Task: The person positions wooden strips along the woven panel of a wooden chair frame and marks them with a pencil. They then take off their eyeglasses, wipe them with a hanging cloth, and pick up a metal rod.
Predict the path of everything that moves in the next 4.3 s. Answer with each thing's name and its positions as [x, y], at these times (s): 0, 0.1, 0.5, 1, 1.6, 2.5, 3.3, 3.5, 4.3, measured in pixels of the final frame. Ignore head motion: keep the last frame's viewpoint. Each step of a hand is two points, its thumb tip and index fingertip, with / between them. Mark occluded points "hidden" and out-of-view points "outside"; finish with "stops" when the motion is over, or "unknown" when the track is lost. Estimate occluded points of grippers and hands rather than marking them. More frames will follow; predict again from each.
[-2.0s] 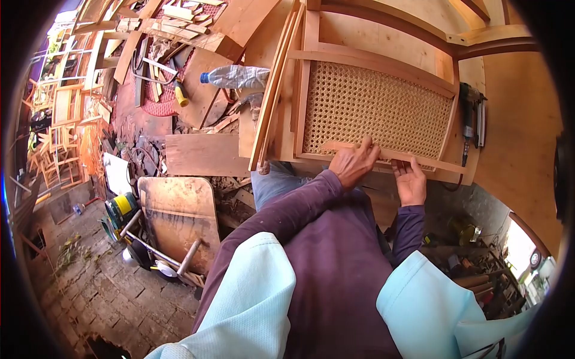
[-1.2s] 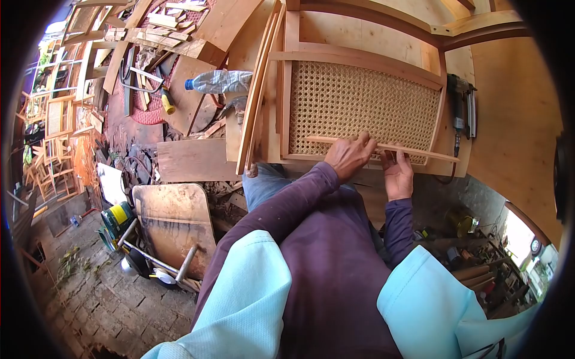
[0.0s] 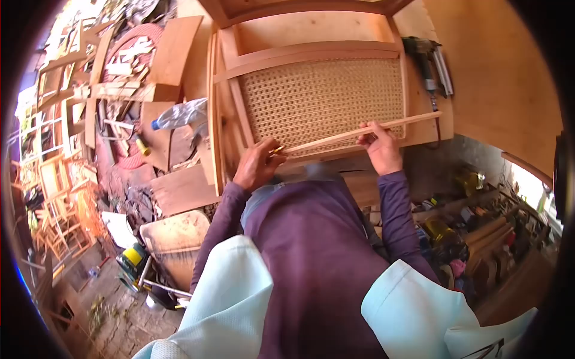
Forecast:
thin wooden strip: [352, 134] [346, 134] [338, 139] [330, 148] [335, 149] [331, 150] [331, 150] [333, 148] [344, 152]
yellow pencil: [279, 149] [273, 148] hidden hidden hidden [288, 194] [298, 188] [301, 181] [387, 159]
left hand: [279, 152]/[275, 147] [278, 157]/[276, 151] [277, 159]/[275, 151] [261, 155]/[263, 152] [264, 177]/[271, 155] [278, 196]/[267, 165] [288, 194]/[266, 168] [293, 187]/[269, 165] [373, 173]/[375, 162]
right hand: [376, 121]/[370, 122] [373, 123]/[368, 126] [348, 145]/[350, 136] [342, 148]/[339, 144] [343, 149]/[342, 146] [339, 149]/[341, 145] [340, 149]/[341, 144] [340, 149]/[340, 144] [383, 160]/[376, 157]

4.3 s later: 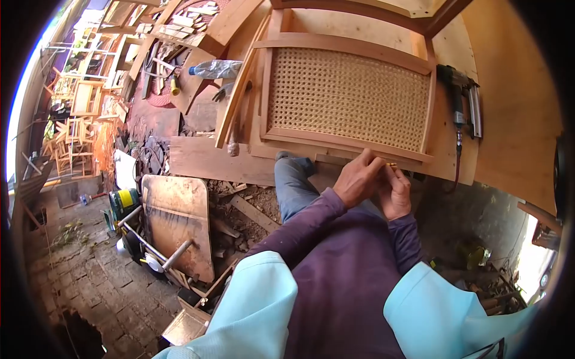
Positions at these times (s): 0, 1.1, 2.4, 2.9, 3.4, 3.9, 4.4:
thin wooden strip: [349, 142] [364, 134] [348, 140] [362, 143] [351, 142] [350, 142] [360, 145]
yellow pencil: [392, 165] [443, 177] [433, 177] [443, 166] [436, 165] [436, 166] [446, 177]
left hand: [373, 175]/[378, 162] [391, 144]/[407, 137] [369, 148]/[383, 144] [401, 158]/[407, 149] [380, 155]/[390, 146] [380, 155]/[388, 145] [386, 153]/[392, 147]
right hand: [388, 166]/[381, 162] [446, 177]/[442, 171] [430, 178]/[427, 172] [443, 159]/[439, 162] [433, 158]/[431, 161] [433, 159]/[431, 161] [452, 172]/[445, 168]

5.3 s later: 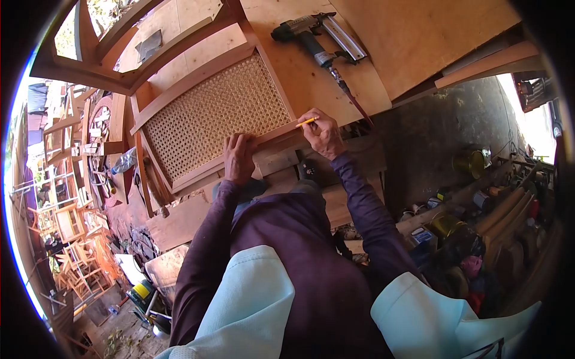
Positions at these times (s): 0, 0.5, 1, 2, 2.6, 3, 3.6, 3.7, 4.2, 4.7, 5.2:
thin wooden strip: [235, 153] [236, 153] [235, 153] [165, 115] [157, 158] [160, 159] [184, 143] [178, 147] stops
yellow pencil: [306, 122] [305, 122] [306, 120] [307, 122] [207, 165] [169, 185] [141, 215] [141, 218] [161, 225] [154, 220] [147, 241]
claw hammer: [155, 190] [155, 190] [155, 190] [155, 190] [155, 190] [155, 190] [155, 190] [155, 190] [155, 190] [146, 192] [134, 212]
bunch of long wooden strips: [141, 166] [141, 166] [141, 166] [141, 166] [141, 166] [141, 166] [141, 166] [141, 166] [141, 166] [133, 156] [126, 165]
left hand: [253, 145]/[252, 138] [254, 145]/[252, 139] [254, 145]/[252, 138] [189, 117]/[180, 108] [171, 146]/[180, 147] [162, 187]/[171, 184] [139, 206]/[141, 209] [139, 208]/[142, 210] [161, 217]/[159, 219] [154, 214]/[159, 213] [144, 231]/[149, 226]
right hand: [306, 123]/[303, 122] [304, 124]/[302, 122] [303, 122]/[301, 121] [297, 127]/[288, 123] [181, 171]/[173, 165] [175, 187]/[171, 185] [198, 143]/[186, 135] [188, 143]/[176, 135] [146, 200]/[143, 199] [145, 192]/[150, 188] [142, 190]/[143, 188]

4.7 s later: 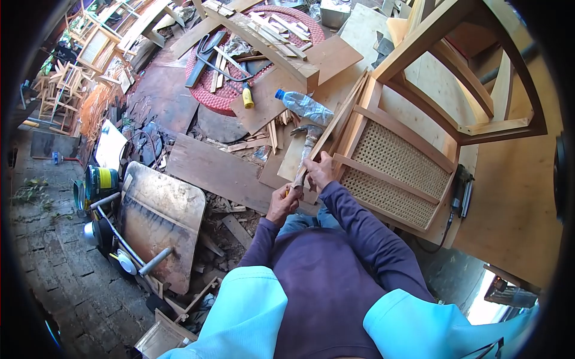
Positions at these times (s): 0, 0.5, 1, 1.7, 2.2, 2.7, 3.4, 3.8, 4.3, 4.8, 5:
yellow pencil: [287, 191] [266, 206] [252, 115] hidden hidden hidden hidden [287, 113] [271, 93] [282, 116] [288, 129]
claw hammer: [305, 160] [287, 169] [257, 90] [214, 107] [227, 93] stops
clear plastic bottle with blue cap: [305, 107] [305, 107] [305, 107] [305, 107] [305, 107] [305, 107] [305, 107] [297, 104] [286, 91] stops
left hand: [298, 188]/[298, 191] [278, 197]/[285, 196] [260, 102]/[267, 111] [218, 115]/[227, 120] [237, 109]/[238, 117] [303, 175]/[294, 174] [286, 111]/[284, 120] [296, 104]/[296, 111] [280, 89]/[282, 96] [303, 129]/[294, 131] [309, 152]/[301, 151]
right hand: [303, 159]/[310, 160] [319, 162]/[319, 161] [304, 162]/[311, 160] [310, 165]/[313, 158] [309, 164]/[309, 159] [314, 166]/[315, 154] [318, 162]/[320, 147] [314, 163]/[321, 153] [312, 154]/[327, 144] [308, 152]/[314, 152] [308, 159]/[308, 158]

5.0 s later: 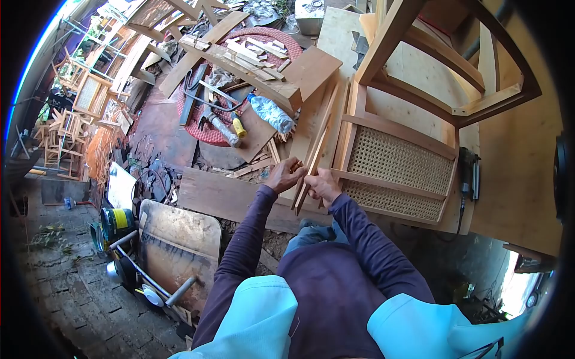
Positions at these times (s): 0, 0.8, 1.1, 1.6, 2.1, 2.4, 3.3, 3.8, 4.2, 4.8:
yellow pencil: [280, 152] [308, 199] [301, 190] [289, 174] [327, 208] [311, 194] [318, 160] [315, 166] [317, 158] [318, 158]
thin wooden strip: [319, 148] [334, 176] [321, 173] [354, 187] [393, 189] [415, 165] [384, 187] [378, 184] [383, 175] [385, 178]
left hand: [305, 170]/[298, 169] [313, 199]/[316, 202] [303, 175]/[309, 174] [299, 170]/[300, 171] [335, 194]/[337, 196] [323, 189]/[324, 190] [327, 159]/[327, 164] [325, 163]/[327, 168] [328, 154]/[329, 158] [328, 153]/[330, 157]
right hand: [304, 177]/[305, 176] [340, 207]/[325, 199] [338, 204]/[333, 190] [368, 200]/[367, 185] [414, 188]/[407, 174] [417, 178]/[421, 160] [370, 188]/[374, 175] [359, 184]/[359, 175] [360, 176]/[362, 167] [356, 175]/[359, 164]

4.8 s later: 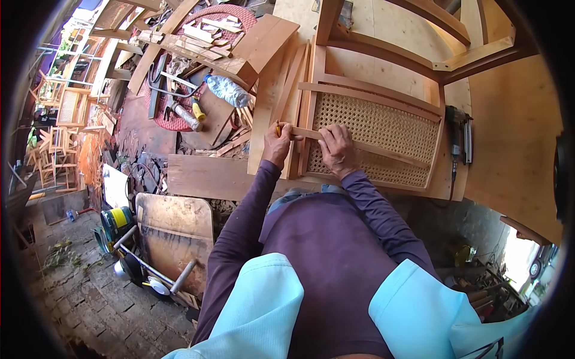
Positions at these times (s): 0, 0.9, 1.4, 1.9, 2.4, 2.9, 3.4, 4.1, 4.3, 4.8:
yellow pencil: [279, 130] hidden hidden hidden hidden hidden hidden hidden hidden [295, 144]
thin wooden strip: [355, 144] [366, 148] [369, 149] [369, 149] [360, 147] stops
left hand: [288, 123]/[292, 126] [380, 149]/[383, 142] [396, 161]/[400, 154] [397, 161]/[400, 156] [400, 162]/[399, 158] [401, 165]/[399, 160] [401, 166]/[399, 161] [401, 156]/[402, 148] [327, 132]/[330, 127] [299, 141]/[299, 132]

